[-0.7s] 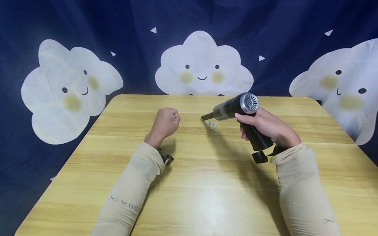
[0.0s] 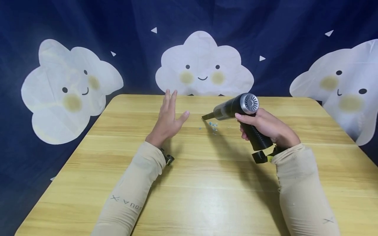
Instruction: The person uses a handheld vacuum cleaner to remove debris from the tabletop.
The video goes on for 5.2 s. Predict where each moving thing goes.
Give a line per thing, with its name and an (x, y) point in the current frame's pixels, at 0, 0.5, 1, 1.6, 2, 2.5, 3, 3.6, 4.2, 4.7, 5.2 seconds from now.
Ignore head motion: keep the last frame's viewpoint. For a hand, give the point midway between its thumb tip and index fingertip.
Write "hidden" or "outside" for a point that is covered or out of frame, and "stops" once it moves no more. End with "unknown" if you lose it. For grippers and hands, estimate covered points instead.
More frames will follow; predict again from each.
left hand: (182, 101) (183, 109) (187, 130) (188, 142) stops

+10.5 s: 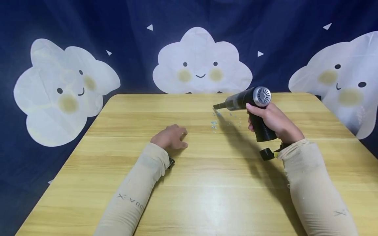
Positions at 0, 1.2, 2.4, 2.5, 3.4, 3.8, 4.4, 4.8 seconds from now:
left hand: (186, 140) (204, 107) (203, 102) (205, 110) (194, 139) stops

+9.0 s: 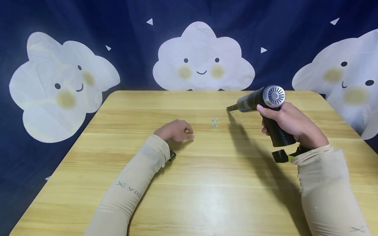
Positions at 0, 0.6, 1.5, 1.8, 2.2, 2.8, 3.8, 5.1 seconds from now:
black handheld vacuum cleaner: (263, 105) (265, 105) (268, 104) (274, 102) (276, 101) (276, 102) (277, 105) (287, 102)
right hand: (258, 110) (259, 109) (263, 108) (268, 104) (269, 101) (269, 100) (271, 103) (285, 100)

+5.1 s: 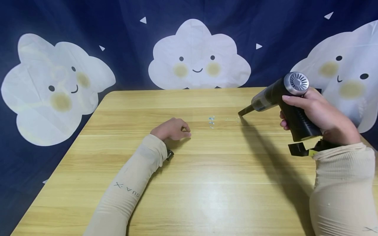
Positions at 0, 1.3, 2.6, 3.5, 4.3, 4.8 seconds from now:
black handheld vacuum cleaner: (282, 98) (276, 101) (265, 103) (257, 104) (255, 105) (252, 107)
right hand: (280, 96) (274, 99) (263, 100) (255, 102) (252, 102) (249, 105)

